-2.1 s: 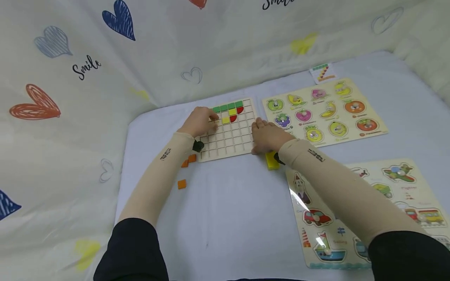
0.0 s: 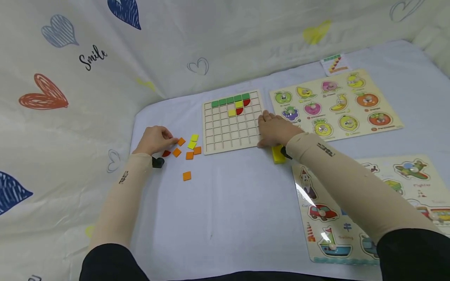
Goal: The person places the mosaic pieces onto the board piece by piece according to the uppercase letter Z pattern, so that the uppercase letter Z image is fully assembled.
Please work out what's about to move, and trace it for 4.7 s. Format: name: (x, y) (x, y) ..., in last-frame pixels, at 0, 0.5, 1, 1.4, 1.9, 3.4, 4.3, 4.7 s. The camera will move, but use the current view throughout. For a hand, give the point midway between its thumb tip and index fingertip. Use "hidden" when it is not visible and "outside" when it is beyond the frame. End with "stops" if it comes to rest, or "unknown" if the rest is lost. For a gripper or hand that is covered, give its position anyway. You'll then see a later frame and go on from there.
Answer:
red quarter-circle tile: (171, 141) (170, 139) (170, 140) (182, 131) (219, 123) (233, 119) stops
yellow square tile: (194, 137) (194, 137) (194, 137) (194, 137) hidden hidden (191, 134) (212, 126)
left hand: (179, 141) (177, 141) (176, 143) (189, 134) (225, 126) (210, 131) (198, 136) (218, 128)

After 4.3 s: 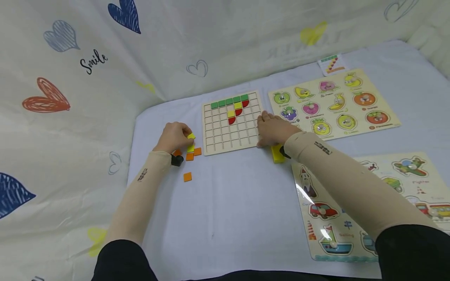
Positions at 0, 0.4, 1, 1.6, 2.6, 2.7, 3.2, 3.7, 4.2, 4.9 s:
yellow square tile: (191, 136) (211, 127) (225, 122) stops
red quarter-circle tile: hidden hidden hidden hidden (166, 154) (167, 153) (169, 149) (195, 136) (222, 130) (225, 128)
left hand: (198, 137) (217, 129) (232, 123) (209, 129) (172, 153) (172, 153) (175, 151) (202, 138) (229, 132) (230, 130)

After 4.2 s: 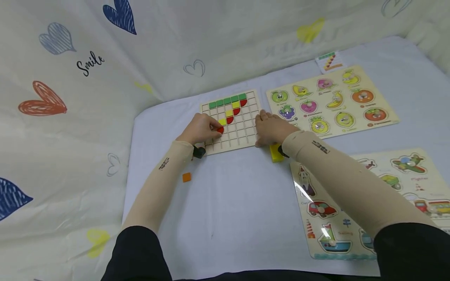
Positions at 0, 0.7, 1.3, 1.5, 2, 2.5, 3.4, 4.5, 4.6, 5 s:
yellow square tile: (189, 148) (189, 148) (189, 148) (189, 147) (193, 139) (214, 131) stops
orange square tile: hidden hidden hidden hidden hidden hidden (179, 142) (198, 138) (203, 139) (214, 138)
left hand: (228, 132) (229, 130) (199, 146) (194, 148) (199, 141) (220, 132) (188, 142) (205, 140) (209, 140) (221, 140)

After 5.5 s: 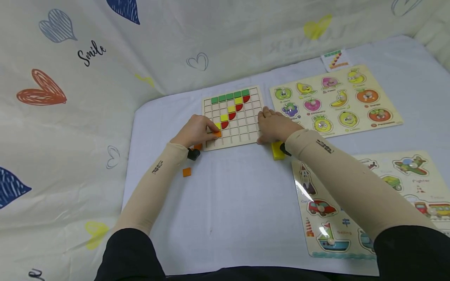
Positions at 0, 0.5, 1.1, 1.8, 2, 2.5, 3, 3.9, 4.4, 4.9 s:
orange square tile: (198, 147) (196, 146) (194, 146) (217, 135) (226, 133) stops
orange square tile: (189, 153) (189, 153) (189, 153) (189, 153) (189, 153) (189, 153) (189, 153) (185, 150) (191, 147) (222, 133)
left hand: (225, 135) (208, 146) (201, 148) (225, 137) (233, 134) (232, 133) (201, 144) (192, 151) (197, 148) (228, 135)

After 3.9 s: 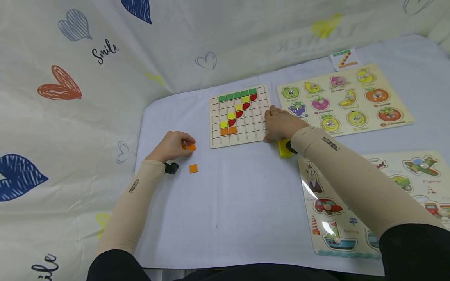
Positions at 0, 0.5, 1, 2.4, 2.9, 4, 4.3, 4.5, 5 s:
orange square tile: (192, 147) (199, 144) (228, 131) (241, 129) stops
orange square tile: (184, 145) (184, 145) (184, 145) (184, 145) (182, 147) (241, 129) (248, 128) stops
left hand: (199, 148) (204, 145) (235, 133) (194, 145) (186, 148) (244, 132) (255, 128) (257, 128) (253, 128)

